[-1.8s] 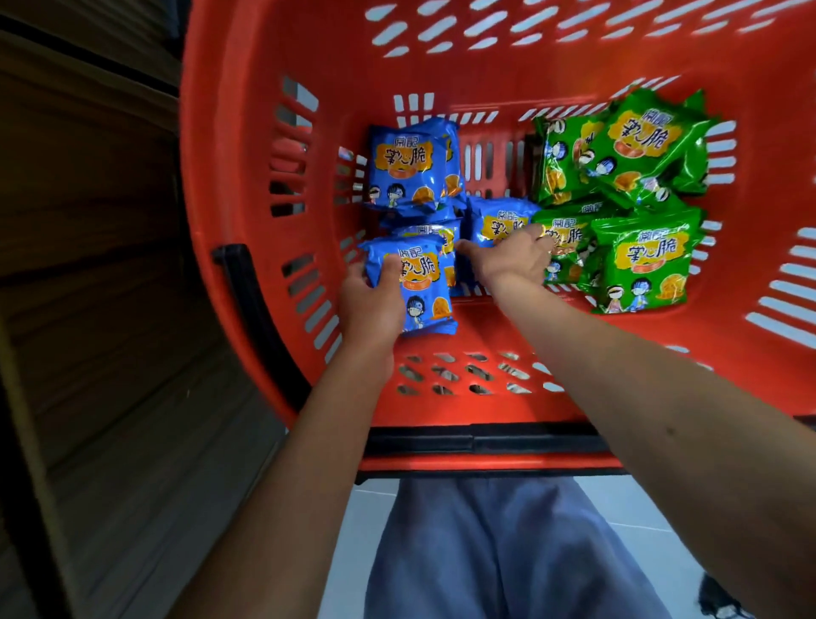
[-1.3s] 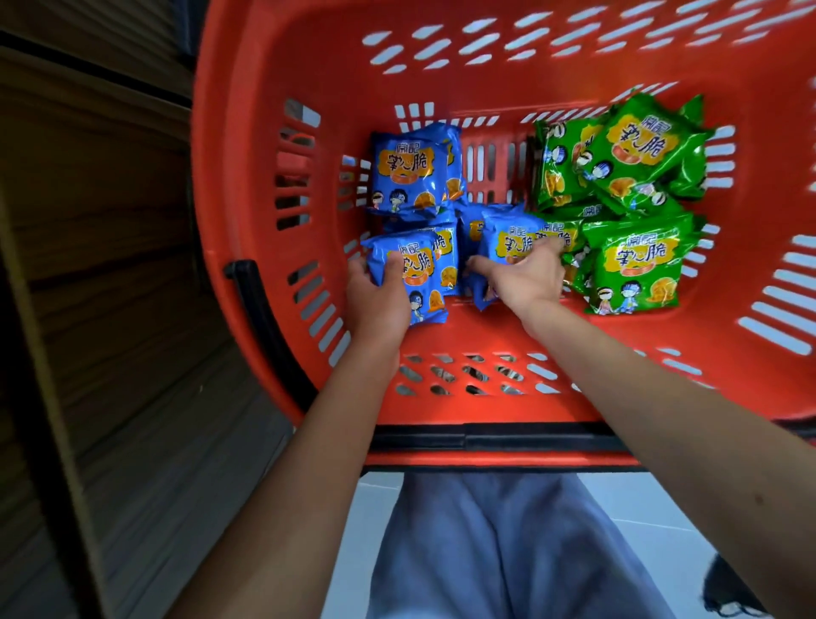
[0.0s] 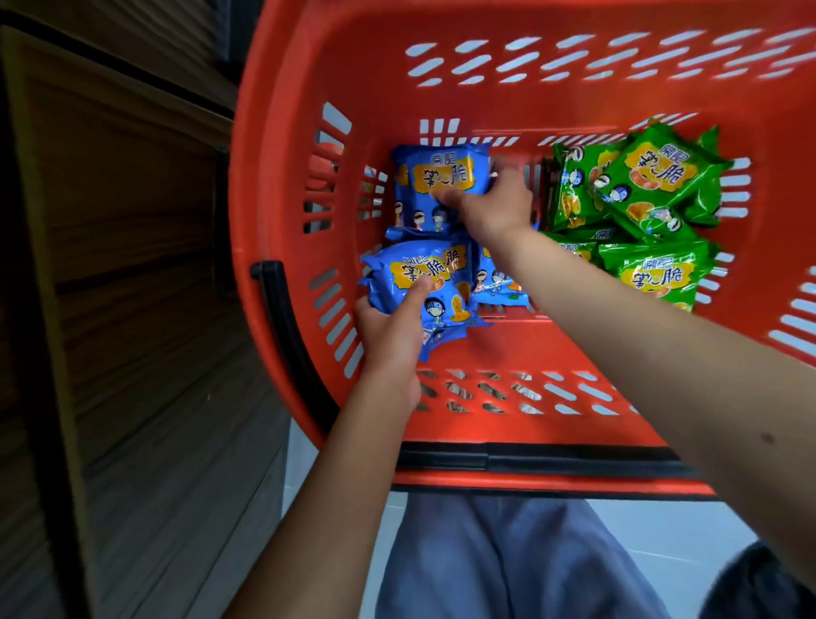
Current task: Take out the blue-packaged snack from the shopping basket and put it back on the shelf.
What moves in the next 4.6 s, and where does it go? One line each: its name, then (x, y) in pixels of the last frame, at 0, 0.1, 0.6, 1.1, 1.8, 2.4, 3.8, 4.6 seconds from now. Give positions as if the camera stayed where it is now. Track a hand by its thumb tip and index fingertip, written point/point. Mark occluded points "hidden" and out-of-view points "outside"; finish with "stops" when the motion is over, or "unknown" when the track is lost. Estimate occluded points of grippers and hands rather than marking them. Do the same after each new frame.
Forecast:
blue snack packet: (441, 188) (475, 186) (486, 262) (450, 269) (440, 275) hidden hidden hidden
blue snack packet: (500, 274) (500, 274) (503, 262) (506, 251) (514, 264) hidden hidden hidden
left hand: (429, 277)/(398, 283) (431, 275)/(400, 284) (450, 231)/(468, 240) (452, 265)/(426, 261) (452, 267)/(419, 266) unknown
right hand: (434, 189)/(464, 179) (467, 194)/(492, 170) (486, 252)/(478, 248) (512, 244)/(518, 250) (496, 268)/(538, 264) unknown

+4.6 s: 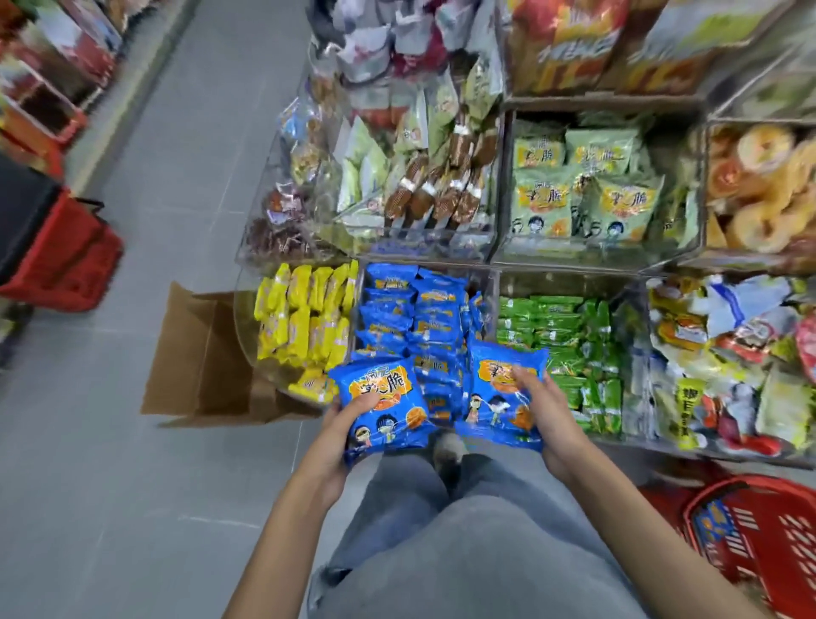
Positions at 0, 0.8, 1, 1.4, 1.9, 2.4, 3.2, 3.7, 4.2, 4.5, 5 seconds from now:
blue snack packet: hidden hidden hidden hidden hidden hidden hidden hidden (390, 332) (389, 340) (375, 347)
blue snack packet: hidden hidden hidden hidden (392, 346) (372, 350) (362, 362) (377, 358) (446, 361) (500, 360) (488, 354)
blue snack packet: (381, 405) (376, 300) (368, 310) (383, 315) (443, 313) (484, 296) (468, 297) (467, 286) (470, 293) stops
blue snack packet: (504, 394) (489, 309) (489, 310) (485, 298) stops
left hand: (382, 403)/(377, 389) (371, 282)/(375, 293) (362, 295)/(367, 302) (381, 300)/(385, 309) (395, 290)/(381, 315) (365, 301)/(352, 318) (354, 312)/(349, 327) (368, 308)/(360, 323) (400, 313)/(382, 317) (387, 319)/(377, 322) (368, 330)/(368, 330)
right hand: (513, 366)/(526, 362) (484, 312)/(491, 304) (480, 312)/(496, 303) (467, 281)/(483, 283) (442, 306)/(466, 295) (469, 304)/(492, 297) (459, 316)/(471, 285) (452, 291)/(470, 275) (443, 328)/(465, 323) (491, 342)/(514, 333) (471, 342)/(496, 340)

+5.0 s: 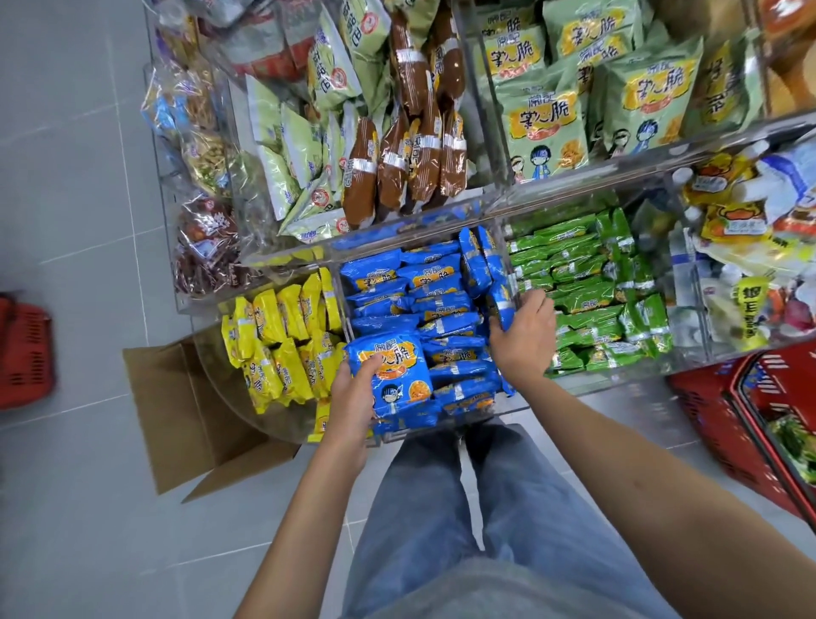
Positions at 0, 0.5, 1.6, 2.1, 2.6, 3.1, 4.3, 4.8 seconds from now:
blue snack packet: (393, 374) (439, 369) (484, 309) (483, 318) (489, 331) hidden hidden hidden
left hand: (377, 355)/(377, 355) (432, 347)/(429, 332) (441, 379)/(434, 326) (444, 377)/(437, 325) (437, 375)/(426, 349) (494, 452)/(493, 435) outside (814, 376)/outside
right hand: (493, 315)/(521, 304) (459, 339)/(466, 309) (475, 321)/(495, 315) (505, 353)/(493, 313) (519, 360)/(527, 327) (606, 550)/(625, 526) outside outside/(808, 411)

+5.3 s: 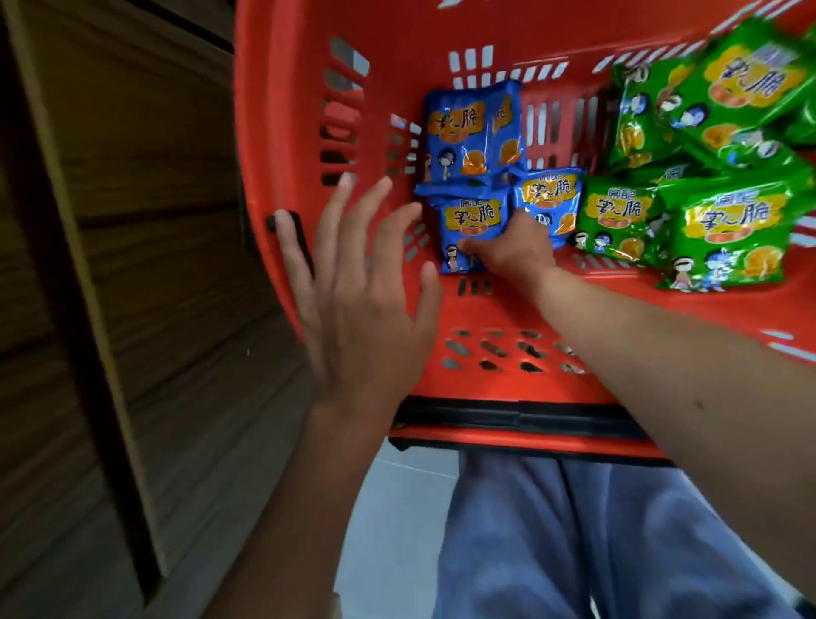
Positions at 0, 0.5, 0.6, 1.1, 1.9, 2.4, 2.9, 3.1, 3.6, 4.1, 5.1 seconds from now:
blue snack packet: (469, 226) (515, 264) (509, 264) (459, 241) (444, 232) (421, 192) (408, 213) (407, 215) hidden hidden hidden
blue snack packet: hidden (499, 106) (499, 106) (492, 115) (551, 157) (489, 192) (466, 208) (463, 216) (439, 162) hidden hidden
blue snack packet: hidden hidden hidden hidden (488, 107) (488, 107) (498, 118) (539, 121) (506, 188) (498, 203) hidden
left hand: (420, 260)/(407, 210) (421, 243)/(402, 193) (456, 234)/(413, 177) (448, 227)/(450, 221) (429, 221)/(426, 220) (493, 184)/(480, 180) (476, 202)/(458, 200) (474, 201)/(444, 212) (486, 135)/(494, 159) (500, 175)/(481, 184) unknown
right hand: (460, 238)/(502, 225) (508, 277)/(500, 275) (512, 282)/(494, 273) (479, 127)/(492, 150) (560, 138)/(549, 146) (516, 138)/(494, 179) (494, 127)/(521, 127) (537, 135)/(576, 111) (514, 192)/(500, 177) (550, 194)/(555, 162) unknown

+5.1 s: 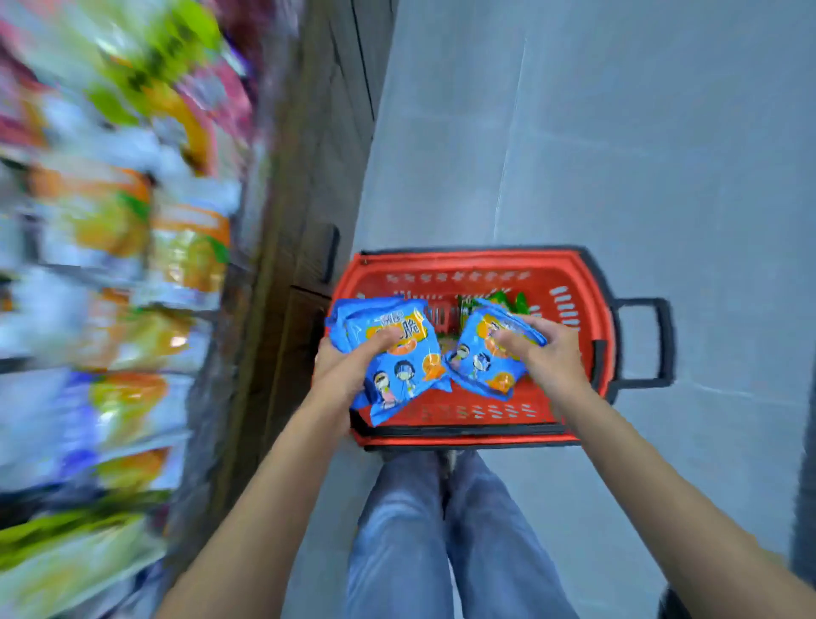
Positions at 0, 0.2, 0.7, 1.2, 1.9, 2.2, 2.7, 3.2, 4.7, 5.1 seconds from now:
blue snack packet: (396, 356) (345, 401) hidden hidden hidden hidden hidden hidden outside outside
blue snack packet: (492, 350) (583, 395) hidden hidden hidden outside outside outside hidden hidden
left hand: (400, 336)/(389, 325) (349, 364)/(333, 328) unknown
right hand: (493, 335)/(499, 325) (578, 359)/(608, 328) unknown

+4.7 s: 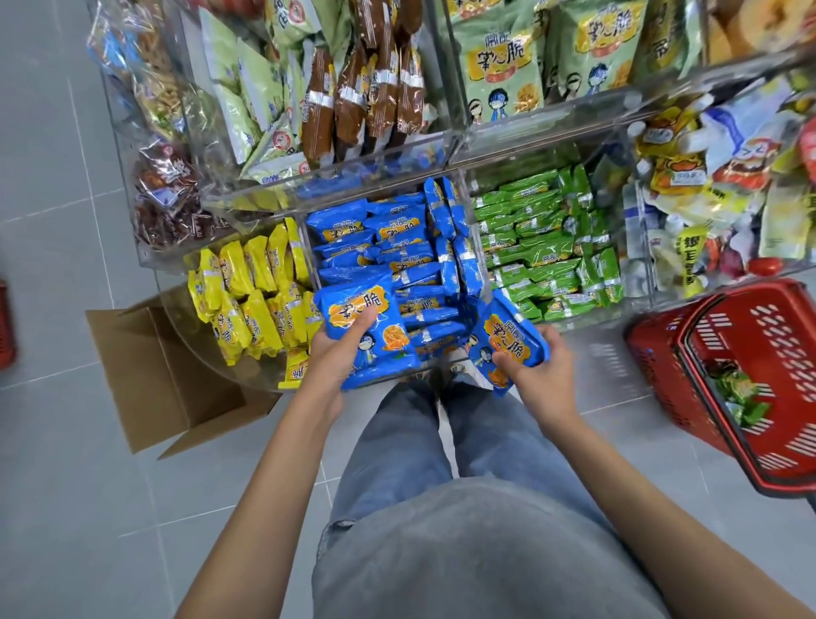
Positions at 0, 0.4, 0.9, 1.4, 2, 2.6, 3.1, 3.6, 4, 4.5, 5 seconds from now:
blue snack packet: hidden hidden hidden hidden hidden (316, 312) (313, 310) (307, 317) (319, 300) (348, 236) (345, 245)
blue snack packet: (363, 324) (367, 333) (364, 336) (360, 337) (377, 314) (364, 223) (324, 209) (326, 214) (308, 203) stops
blue snack packet: (505, 342) (482, 319) (473, 313) (464, 314) (462, 322) (460, 330) (460, 330) (460, 330) (460, 330) (460, 330) hidden
left hand: (376, 304)/(365, 311) (373, 311)/(363, 315) (367, 315)/(356, 322) (364, 318)/(353, 322) (369, 278)/(368, 293) (300, 298)/(299, 299) (298, 296)/(301, 298) (292, 303)/(293, 306) (304, 285)/(305, 280) (330, 295)/(300, 279) (341, 302)/(309, 280)
right hand: (491, 357)/(511, 345) (469, 333)/(491, 333) (471, 328)/(485, 306) (472, 336)/(486, 294) (398, 286)/(403, 263) (391, 218)/(402, 190) (350, 207)/(362, 193) (346, 215)/(365, 195) (352, 239)/(358, 233) (349, 241)/(364, 218) (353, 246)/(377, 246)

